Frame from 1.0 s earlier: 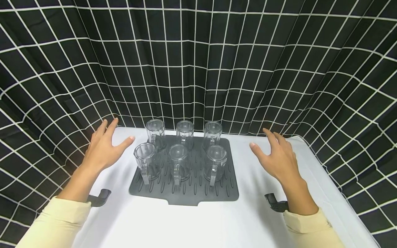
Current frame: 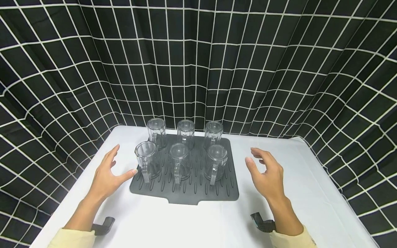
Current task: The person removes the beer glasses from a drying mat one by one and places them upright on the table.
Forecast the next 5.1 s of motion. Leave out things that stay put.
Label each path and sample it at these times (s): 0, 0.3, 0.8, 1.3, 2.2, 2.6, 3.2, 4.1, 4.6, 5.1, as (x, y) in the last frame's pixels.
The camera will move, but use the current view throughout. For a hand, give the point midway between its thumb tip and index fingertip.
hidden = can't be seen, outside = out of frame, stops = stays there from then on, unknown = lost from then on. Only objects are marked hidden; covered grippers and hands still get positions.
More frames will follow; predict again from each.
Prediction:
clear glass beer mug: (215, 163) (215, 163) (215, 163) (215, 163) (215, 163) (215, 163) (215, 161) (221, 158) (227, 159) (228, 159)
left hand: (130, 157) (134, 164) (139, 173) (143, 181) stops
right hand: (254, 153) (250, 157) (244, 161) (234, 166) (222, 171) (217, 172) (216, 173) (225, 173) (224, 178) (223, 181)

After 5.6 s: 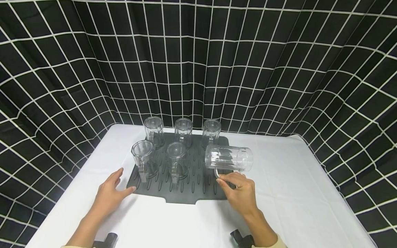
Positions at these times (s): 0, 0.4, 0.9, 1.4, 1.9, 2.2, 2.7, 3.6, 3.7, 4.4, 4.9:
clear glass beer mug: (228, 158) (229, 159) (228, 160) (224, 162) (219, 166) (213, 161) (216, 160) (225, 162) (230, 161) (248, 147) (254, 142)
left hand: (131, 178) (135, 164) (172, 160) (201, 160) (206, 166) (202, 164) (204, 167) (210, 174) (209, 174) (168, 161) (128, 158)
right hand: (222, 179) (222, 181) (220, 184) (217, 188) (215, 194) (236, 176) (234, 179) (237, 182) (240, 181) (255, 165) (261, 158)

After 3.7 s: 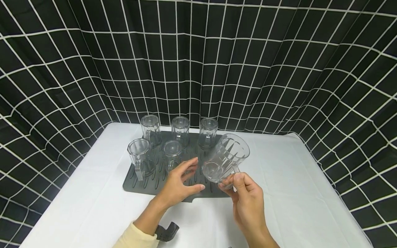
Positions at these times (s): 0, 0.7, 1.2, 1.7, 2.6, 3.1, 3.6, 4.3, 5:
clear glass beer mug: (225, 158) (243, 145) (249, 140) (247, 138) (245, 136) stops
left hand: (205, 173) (164, 159) (123, 156) (119, 160) (134, 173) (137, 178) (137, 179) unknown
right hand: (235, 179) (250, 163) (257, 156) (255, 153) (254, 147) (253, 145) (251, 146) (250, 147) (258, 145)

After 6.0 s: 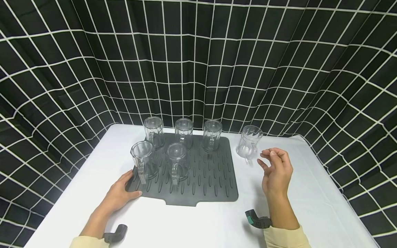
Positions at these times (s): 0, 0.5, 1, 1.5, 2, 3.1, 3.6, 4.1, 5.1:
clear glass beer mug: (177, 162) (177, 162) (177, 162) (177, 162) (177, 162) (178, 160) (181, 158) (190, 156) (205, 156)
right hand: (274, 151) (259, 151) (238, 151) (206, 157) (193, 165) (173, 174) (178, 176) (187, 177) (207, 175)

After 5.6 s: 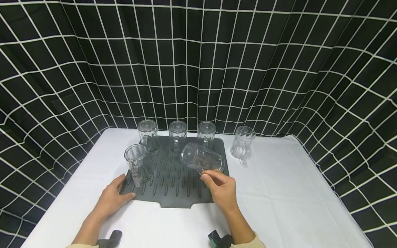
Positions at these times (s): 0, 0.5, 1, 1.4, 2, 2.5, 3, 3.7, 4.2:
clear glass beer mug: (203, 159) (207, 160) (208, 162) (207, 164) (205, 166) (203, 167) (199, 169) (199, 162) (201, 164)
left hand: (132, 184) (116, 171) (124, 160) (156, 164) (182, 164) (189, 166) (186, 170) (188, 170) (194, 174)
right hand: (206, 175) (205, 179) (204, 183) (204, 185) (201, 189) (199, 193) (207, 184) (218, 173) (214, 175)

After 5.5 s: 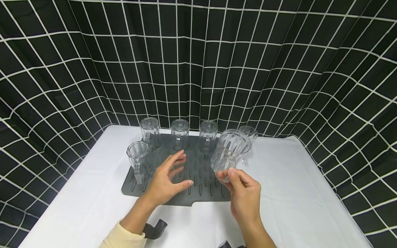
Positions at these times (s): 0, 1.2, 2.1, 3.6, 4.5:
clear glass beer mug: (231, 152) (269, 133) (284, 134) (272, 141) (271, 144)
left hand: (192, 167) (147, 151) (129, 165) (137, 181) (137, 181)
right hand: (230, 173) (272, 147) (287, 146) (281, 149) (278, 152)

